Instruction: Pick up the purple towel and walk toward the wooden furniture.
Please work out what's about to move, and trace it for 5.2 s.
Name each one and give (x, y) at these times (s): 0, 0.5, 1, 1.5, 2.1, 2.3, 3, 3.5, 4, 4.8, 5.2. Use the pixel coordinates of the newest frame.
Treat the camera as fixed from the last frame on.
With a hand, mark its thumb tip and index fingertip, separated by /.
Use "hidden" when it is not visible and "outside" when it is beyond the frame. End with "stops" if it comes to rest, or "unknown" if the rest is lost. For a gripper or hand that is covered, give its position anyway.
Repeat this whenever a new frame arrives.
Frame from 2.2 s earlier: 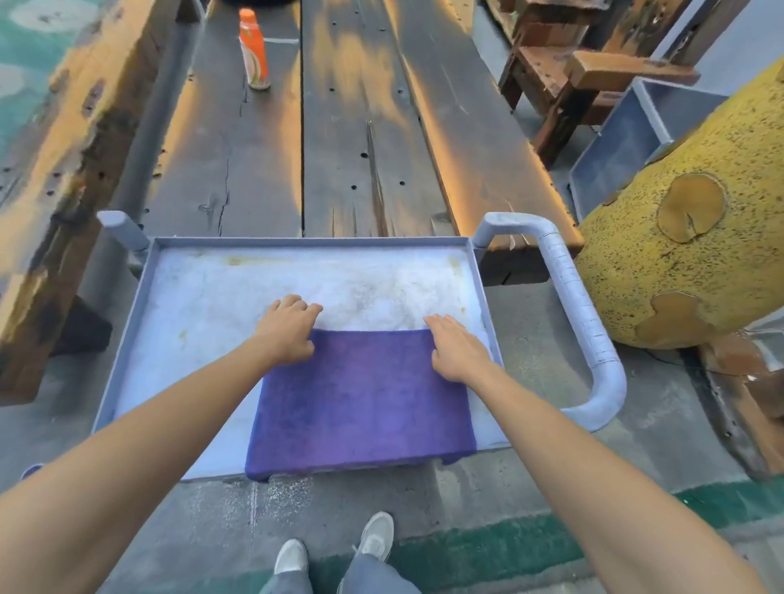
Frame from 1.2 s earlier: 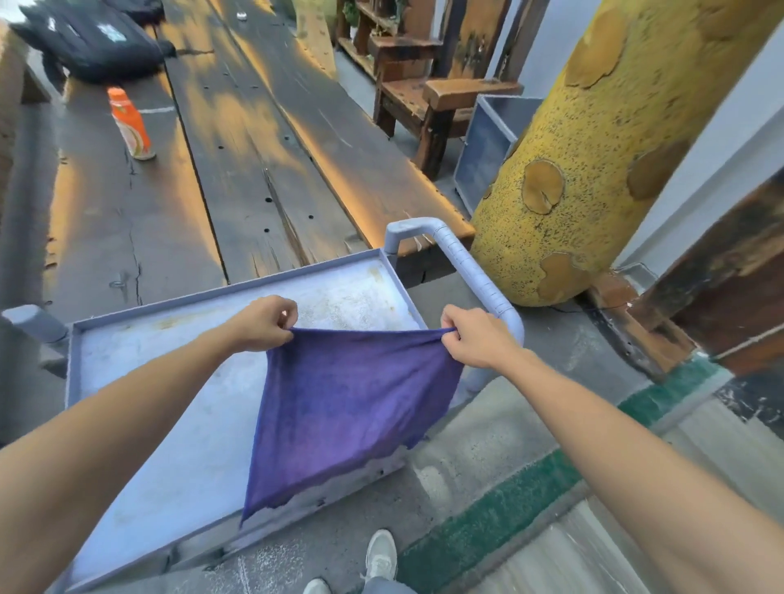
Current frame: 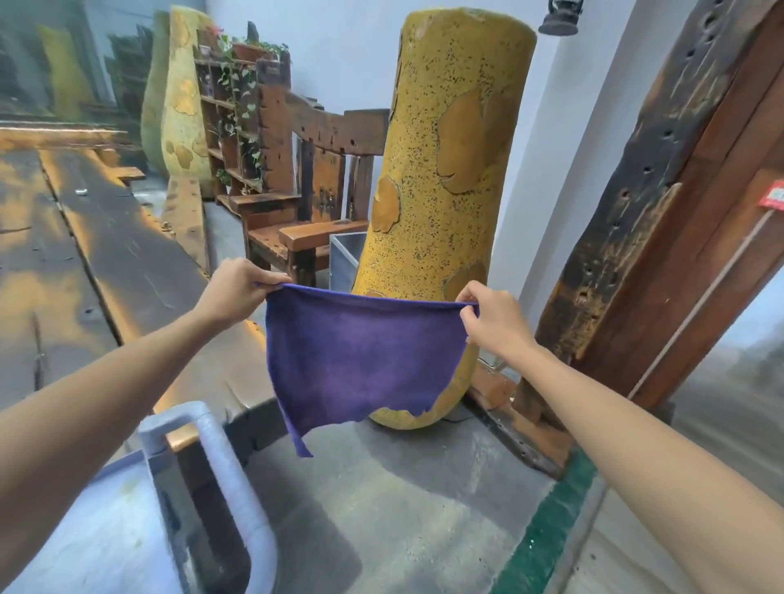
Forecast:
purple towel: (363, 358) (380, 283) (383, 252) (400, 248) (417, 218) (411, 229) (388, 222) (373, 214) (329, 197) (278, 165) (272, 148)
left hand: (276, 282)/(283, 274) (316, 236)/(320, 235) (339, 215)/(338, 222) (399, 199)/(401, 207) (418, 190)/(416, 194) (404, 191)/(410, 194) (363, 187)/(371, 192) (338, 175)/(340, 176) (293, 166)/(295, 167) (261, 136)/(263, 141) (273, 130)/(276, 128)
right hand: (473, 309)/(461, 311) (443, 250)/(437, 249) (419, 216)/(420, 230) (400, 199)/(399, 207) (417, 180)/(410, 191) (417, 205)/(403, 197) (392, 220)/(387, 213) (375, 191)/(374, 191) (332, 177)/(332, 181) (291, 147)/(288, 147) (273, 131)/(270, 135)

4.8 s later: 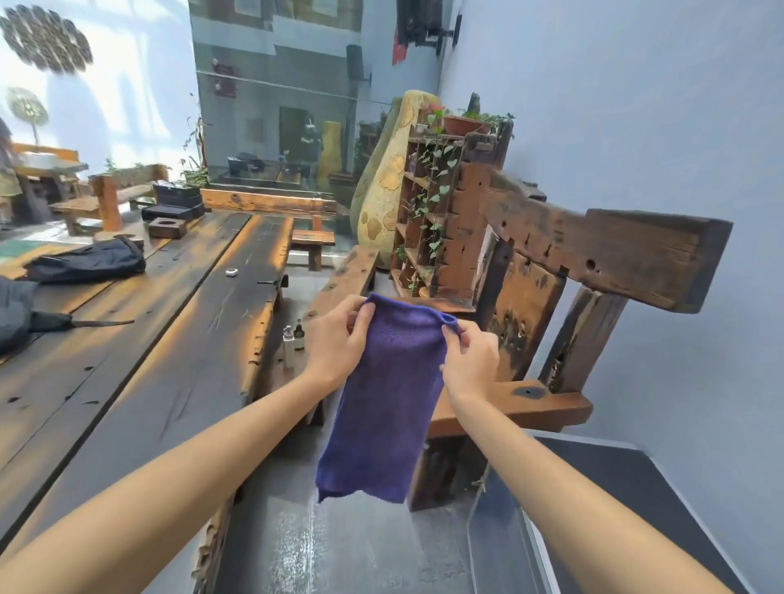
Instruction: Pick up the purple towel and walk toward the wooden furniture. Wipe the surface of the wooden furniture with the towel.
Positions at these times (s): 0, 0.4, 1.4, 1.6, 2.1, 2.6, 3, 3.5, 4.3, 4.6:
purple towel: (387, 398) (410, 315) (422, 245) (416, 246) (421, 221) (437, 212) (460, 190) (487, 178) (497, 193) (494, 192)
left hand: (369, 304)/(375, 311) (425, 269)/(434, 262) (428, 225)/(429, 225) (432, 217)/(420, 214) (432, 195)/(421, 199) (439, 194)/(430, 189) (461, 172)/(462, 170) (492, 151)/(490, 151) (507, 168)/(509, 175) (505, 161)/(513, 170)
right hand: (449, 328)/(443, 325) (432, 261)/(421, 270) (432, 231)/(424, 230) (438, 208)/(426, 220) (442, 219)/(439, 217) (460, 191)/(456, 194) (478, 176)/(475, 173) (500, 167)/(504, 155) (510, 170)/(513, 169) (502, 169)/(508, 174)

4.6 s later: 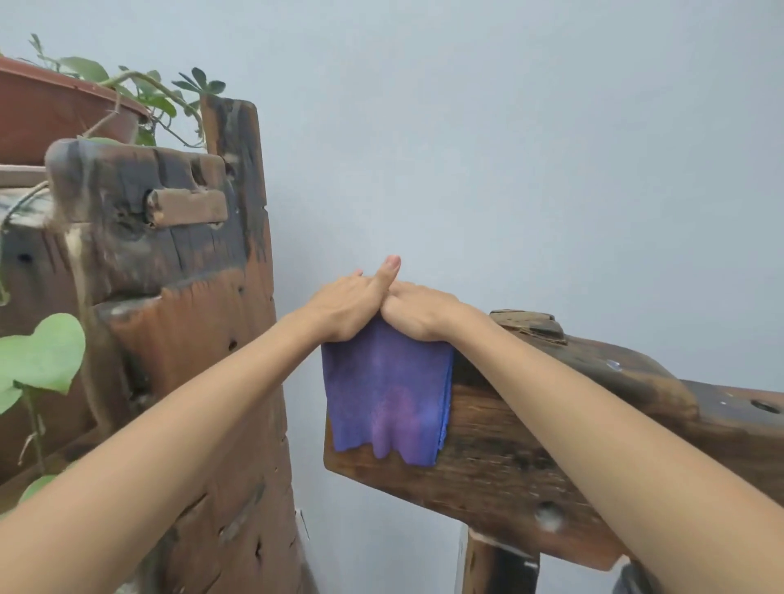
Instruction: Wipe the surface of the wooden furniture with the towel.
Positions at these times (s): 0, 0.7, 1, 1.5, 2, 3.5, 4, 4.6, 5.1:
purple towel: (387, 387) (397, 373) (400, 398) (418, 388) (441, 403) (498, 411) (512, 431) (555, 428) (555, 447)
left hand: (398, 256)/(402, 276) (414, 251)/(404, 286) (425, 267)/(421, 298) (453, 270)/(431, 303) (481, 288)/(445, 319) (541, 294)/(515, 304) (585, 314)/(530, 303) (621, 314)/(567, 324) (673, 350)/(643, 347)
right hand: (368, 287)/(360, 286) (389, 285)/(385, 294) (407, 294)/(398, 295) (423, 297)/(408, 297) (454, 309)/(439, 316) (512, 312)/(495, 306) (554, 342)/(541, 328) (573, 336)/(540, 311) (620, 369)/(624, 346)

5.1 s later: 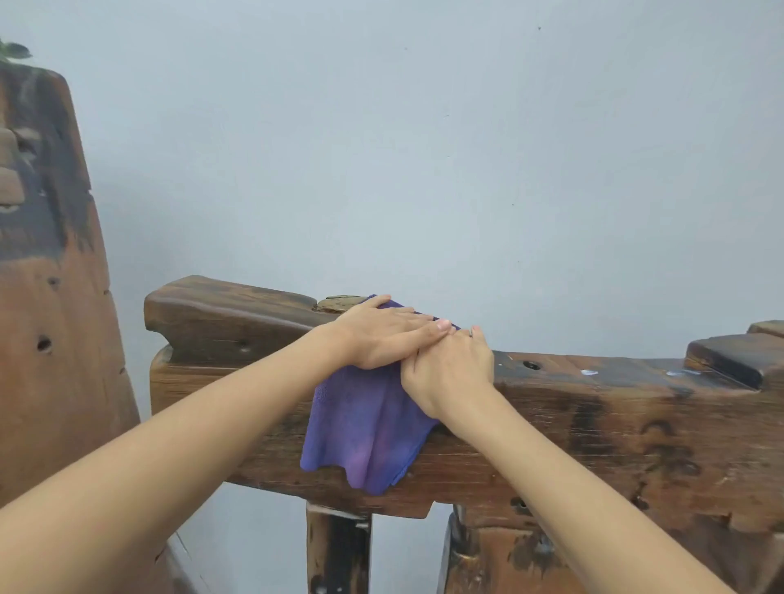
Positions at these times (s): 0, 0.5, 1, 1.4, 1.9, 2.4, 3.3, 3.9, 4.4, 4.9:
purple towel: (365, 416) (337, 407) (292, 387) (252, 379) (215, 376) (244, 402) (356, 412) (418, 420) (457, 435) (509, 441)
left hand: (445, 324)/(444, 324) (384, 296)/(389, 284) (321, 272)/(318, 289) (268, 256)/(278, 272) (196, 251)/(222, 278) (249, 290)/(244, 307) (400, 315)/(385, 297) (489, 328)/(441, 349) (526, 342)/(477, 355) (560, 340)/(515, 349)
right hand: (417, 344)/(433, 325) (365, 330)/(367, 292) (296, 304)/(279, 284) (251, 287)/(254, 281) (194, 280)/(196, 281) (245, 317)/(253, 282) (379, 339)/(390, 318) (462, 344)/(452, 338) (498, 359)/(475, 346) (535, 358)/(506, 347)

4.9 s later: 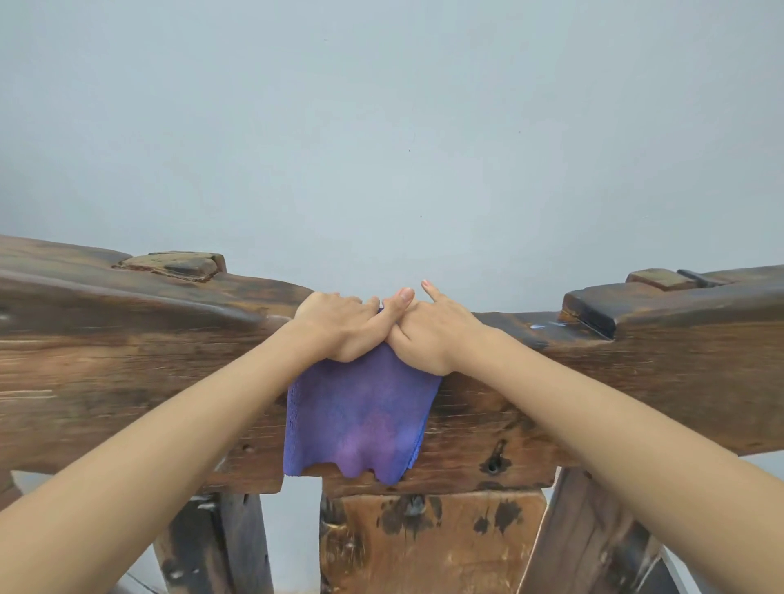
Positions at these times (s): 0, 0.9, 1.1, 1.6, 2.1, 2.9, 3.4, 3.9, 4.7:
purple towel: (358, 407) (432, 391) (426, 397) (447, 387) (484, 402) (482, 377) (490, 398) (416, 404) (509, 382)
left hand: (406, 294)/(383, 308) (430, 332)/(419, 321) (397, 313)/(375, 327) (384, 303)/(373, 314) (384, 308)/(375, 320) (389, 310)/(376, 328) (390, 305)/(377, 322) (387, 247)/(388, 292) (393, 300)/(382, 327)
right hand: (386, 316)/(367, 306) (475, 312)/(469, 299) (419, 311)/(413, 301) (403, 306)/(399, 310) (466, 328)/(449, 308) (459, 300)/(465, 311) (483, 326)/(485, 309) (366, 326)/(355, 322) (490, 303)/(486, 306)

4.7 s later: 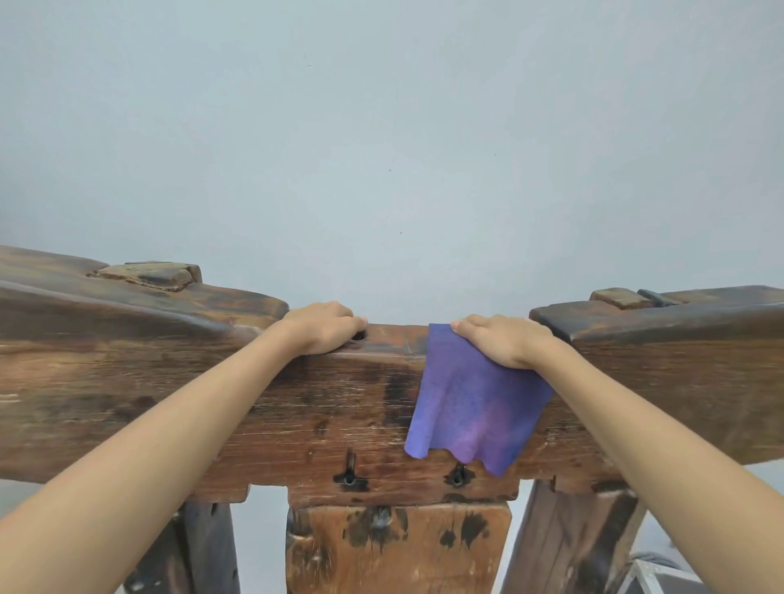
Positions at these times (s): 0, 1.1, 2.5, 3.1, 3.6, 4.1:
purple towel: (475, 394) (463, 404) (518, 358) (602, 300) (620, 329) (646, 307)
left hand: (364, 313)/(354, 339) (370, 315)/(353, 334) (531, 223)/(532, 205) (629, 165)/(631, 147) (613, 188)/(631, 176) (612, 166)/(620, 151)
right hand: (458, 318)/(457, 321) (455, 337)/(464, 320) (574, 280)/(578, 279) (667, 266)/(638, 228) (709, 234)/(714, 231) (726, 186)/(750, 169)

